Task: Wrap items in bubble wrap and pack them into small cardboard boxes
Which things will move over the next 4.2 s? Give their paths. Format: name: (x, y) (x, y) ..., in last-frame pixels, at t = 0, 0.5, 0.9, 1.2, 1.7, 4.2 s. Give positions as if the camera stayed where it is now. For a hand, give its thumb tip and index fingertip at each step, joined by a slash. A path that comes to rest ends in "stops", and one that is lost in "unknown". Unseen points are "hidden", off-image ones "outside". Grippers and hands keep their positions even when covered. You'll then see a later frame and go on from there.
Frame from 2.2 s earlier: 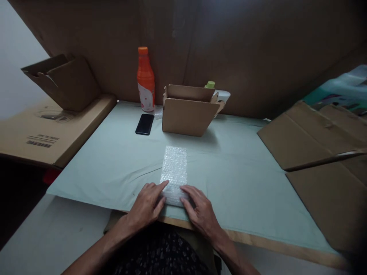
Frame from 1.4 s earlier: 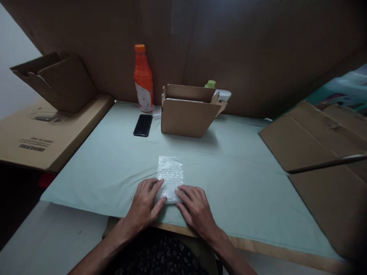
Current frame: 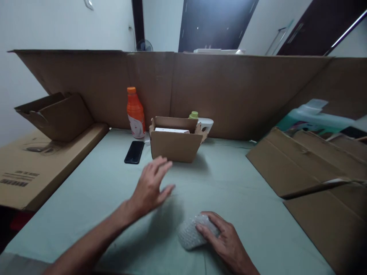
bubble wrap strip: (196, 231) (247, 189) (204, 175) (200, 179) (199, 183) hidden
small cardboard box with white carton: (175, 141) (178, 155) (170, 180) (169, 181) (168, 179) (267, 170)
left hand: (171, 183)/(173, 164) (163, 163)/(166, 168) (159, 195)/(166, 195) (158, 194)/(166, 197) (156, 207)/(169, 193) (233, 175)/(227, 157)
right hand: (198, 222)/(197, 222) (261, 191)/(257, 178) (211, 167)/(214, 169) (203, 173)/(206, 174) (214, 173)/(214, 173) (282, 209)/(272, 200)

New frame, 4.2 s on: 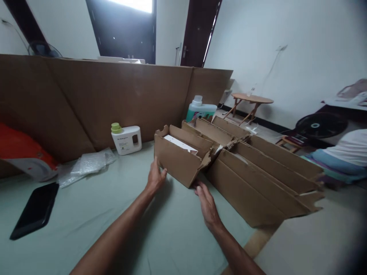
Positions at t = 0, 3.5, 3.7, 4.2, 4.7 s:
small cardboard box with white carton: (182, 155) (186, 145) stops
small cardboard box with red and white pouch: hidden outside outside outside (92, 164)
bubble wrap strip: (92, 162) (132, 158) (172, 182) (177, 186) (177, 186)
left hand: (166, 170)/(159, 154) outside unknown
right hand: (198, 183)/(194, 176) (141, 158)/(143, 159) (180, 176)/(183, 174) outside/(81, 227) (109, 177)/(116, 165)

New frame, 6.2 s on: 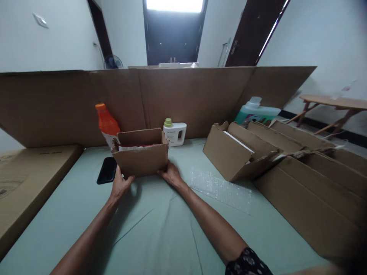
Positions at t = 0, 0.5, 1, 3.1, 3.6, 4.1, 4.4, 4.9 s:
bubble wrap strip: (221, 189) (221, 189) (206, 190) (149, 251) (148, 239) (144, 243) (145, 243) (147, 223)
left hand: (133, 176)/(125, 165) (137, 178)/(127, 164) (141, 244)/(139, 220) (142, 242)/(148, 222) (145, 237)/(147, 220) (143, 238)/(145, 221) (144, 239)/(146, 223) (134, 248)/(133, 219)
right hand: (157, 172)/(161, 161) (168, 175)/(169, 164) (196, 187)/(191, 186) (157, 198)/(152, 193) unknown

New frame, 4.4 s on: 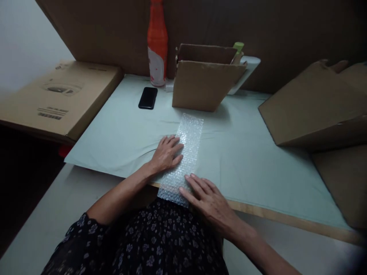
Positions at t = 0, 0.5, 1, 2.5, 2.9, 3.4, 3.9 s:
small cardboard box with red and white pouch: (205, 79) (205, 79) (205, 79) (205, 79) (205, 79) (215, 75) (211, 124)
bubble wrap strip: (183, 158) (189, 146) (190, 146) (188, 153) (201, 159) (212, 157) outside
left hand: (181, 157)/(184, 148) (175, 157)/(177, 140) (179, 171)/(184, 157) (178, 153)/(177, 143) (187, 161)/(185, 156) (199, 74)/(200, 76) (181, 145)/(192, 145)
right hand: (196, 195)/(180, 187) (197, 157)/(195, 152) (196, 170)/(189, 168) (189, 162)/(193, 149) (206, 164)/(205, 148) (219, 157)/(215, 144) outside

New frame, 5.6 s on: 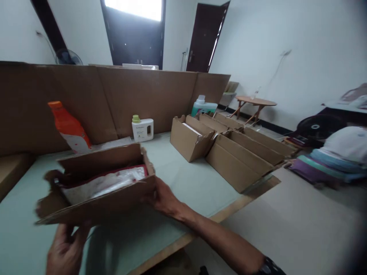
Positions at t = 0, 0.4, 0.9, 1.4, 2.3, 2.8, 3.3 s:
small cardboard box with red and white pouch: (100, 187) (226, 182) (224, 170) stops
bubble wrap strip: hidden hidden hidden hidden (148, 191) (144, 183) (134, 178)
right hand: (141, 200)/(143, 177) (231, 203)/(231, 202) (232, 205)/(237, 192) (249, 161)/(242, 157) (204, 142)/(197, 139) unknown

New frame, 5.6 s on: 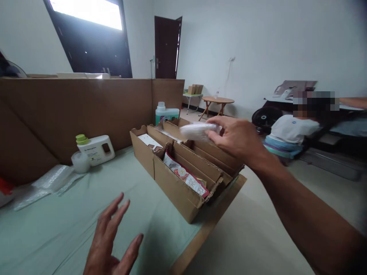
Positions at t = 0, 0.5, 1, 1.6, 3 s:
bubble wrap roll: (198, 131) (116, 234) outside (2, 183) (41, 184)
bubble wrap sheet: hidden (164, 132) (119, 149) (45, 176) (72, 181)
left hand: (139, 231)/(130, 205) (107, 236)/(109, 219) outside/(63, 268) (18, 188)/(13, 179) (149, 243)/(153, 226)
right hand: (203, 137)/(199, 132) (167, 134)/(164, 134) unknown

